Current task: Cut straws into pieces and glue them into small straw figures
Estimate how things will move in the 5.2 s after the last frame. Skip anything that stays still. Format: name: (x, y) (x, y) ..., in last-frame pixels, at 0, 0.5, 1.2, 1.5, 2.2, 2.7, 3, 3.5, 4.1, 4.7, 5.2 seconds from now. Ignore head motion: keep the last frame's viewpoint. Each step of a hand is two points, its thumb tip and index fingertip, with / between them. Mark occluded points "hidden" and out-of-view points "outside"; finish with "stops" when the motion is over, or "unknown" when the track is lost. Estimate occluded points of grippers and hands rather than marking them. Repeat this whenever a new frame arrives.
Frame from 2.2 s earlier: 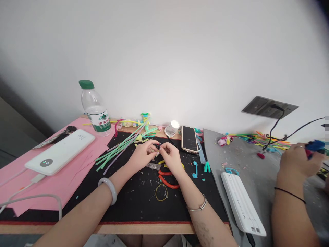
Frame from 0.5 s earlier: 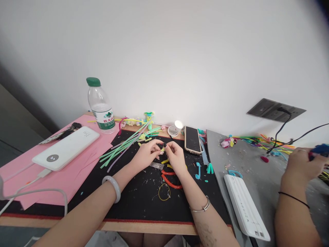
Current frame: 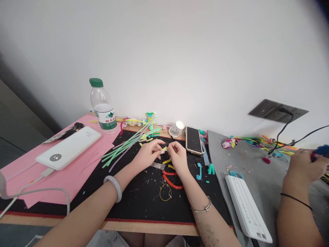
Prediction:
pale yellow straw figure: (164, 149) (164, 150) (163, 150) (163, 150) (163, 150) (164, 149) (164, 148) (164, 148) (154, 137) (151, 135) (154, 140)
left hand: (163, 151)/(165, 146) (164, 152)/(165, 145) (164, 152)/(165, 146) (164, 152)/(165, 146) (163, 151)/(164, 146) (163, 151)/(164, 146) (162, 150)/(164, 146) (164, 149)/(164, 146) (156, 138)/(153, 137) (153, 138)/(149, 137) (157, 140)/(156, 140)
right hand: (168, 145)/(168, 149) (167, 146)/(168, 150) (167, 147)/(167, 150) (166, 148)/(166, 151) (167, 146)/(167, 150) (169, 146)/(169, 150) (171, 145)/(169, 148) (168, 146)/(167, 147) (162, 152)/(160, 150) (165, 153)/(160, 152) (169, 151)/(162, 149)

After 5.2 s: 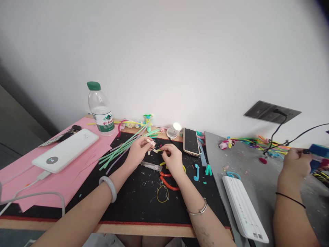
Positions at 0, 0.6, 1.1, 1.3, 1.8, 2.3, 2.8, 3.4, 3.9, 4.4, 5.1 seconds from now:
pale yellow straw figure: (152, 142) (152, 143) (154, 145) (156, 147) (157, 150) (159, 150) stops
left hand: (155, 142)/(153, 141) (154, 142)/(153, 140) (157, 146)/(156, 143) (157, 148)/(158, 145) (158, 151)/(159, 148) (159, 151)/(160, 150) stops

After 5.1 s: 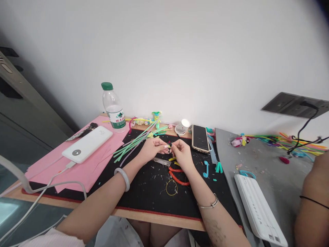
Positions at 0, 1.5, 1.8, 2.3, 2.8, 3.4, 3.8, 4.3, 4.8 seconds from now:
pale yellow straw figure: (168, 146) (166, 144) (166, 143) (160, 135) (156, 132) (164, 141) (165, 142) (162, 138) (165, 144)
short yellow-green straw piece: hidden hidden hidden (163, 145) (163, 144) (169, 141) (169, 143) (166, 141) (168, 148)
left hand: (169, 146)/(167, 146) (167, 144)/(167, 144) (167, 142)/(168, 142) (160, 135)/(160, 135) (156, 132)/(156, 131) (166, 143)/(167, 140) (167, 143)/(167, 139) (163, 138)/(163, 138) (168, 144)/(167, 144)
right hand: (171, 145)/(173, 147) (171, 144)/(171, 143) (172, 144)/(172, 143) (177, 142)/(176, 138) (169, 147)/(163, 145) (177, 144)/(168, 140) (176, 145)/(169, 142) (177, 145)/(171, 139) (171, 146)/(170, 145)

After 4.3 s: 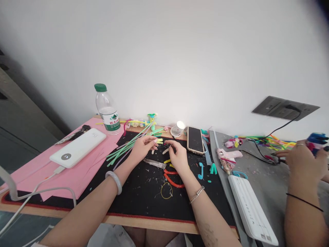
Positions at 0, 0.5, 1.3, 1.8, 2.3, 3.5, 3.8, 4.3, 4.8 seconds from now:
short yellow-green straw piece: (160, 143) (162, 151) (159, 152) stops
pink hot glue gun: (228, 157) (228, 157) (228, 157) (224, 157) (226, 156) (182, 146) stops
left hand: (158, 140)/(158, 140) (163, 147)/(162, 146) (162, 145)/(161, 145) (162, 142)/(158, 144) (160, 141)/(161, 140) (160, 143)/(161, 137) (162, 144)/(161, 140) (160, 143)/(161, 138) (160, 143)/(161, 137)
right hand: (171, 147)/(166, 141) (166, 148)/(164, 147) (169, 145)/(168, 143) (230, 154)/(225, 145) (229, 158)/(230, 154) (178, 152)/(178, 155) stops

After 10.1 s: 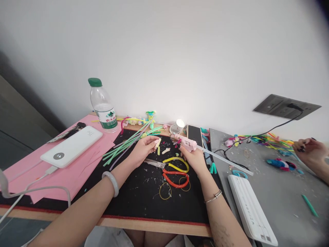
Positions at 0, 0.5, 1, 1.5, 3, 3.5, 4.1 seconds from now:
pale yellow straw figure: (157, 143) (157, 142) (153, 139) (151, 137) (160, 143) stops
short yellow-green straw piece: (158, 151) (158, 151) (158, 151) (158, 151) (164, 141) (163, 141) (162, 144)
pink hot glue gun: (186, 142) (216, 141) (217, 144) (220, 149) stops
left hand: (159, 142)/(159, 140) (158, 141)/(159, 139) (154, 137)/(154, 135) (152, 136)/(152, 133) (160, 142)/(160, 138) stops
right hand: (181, 147)/(181, 147) (214, 146)/(220, 145) (217, 150)/(228, 145) (180, 145)/(178, 142) (171, 148)/(166, 144) (171, 148)/(164, 144) (169, 149)/(162, 145)

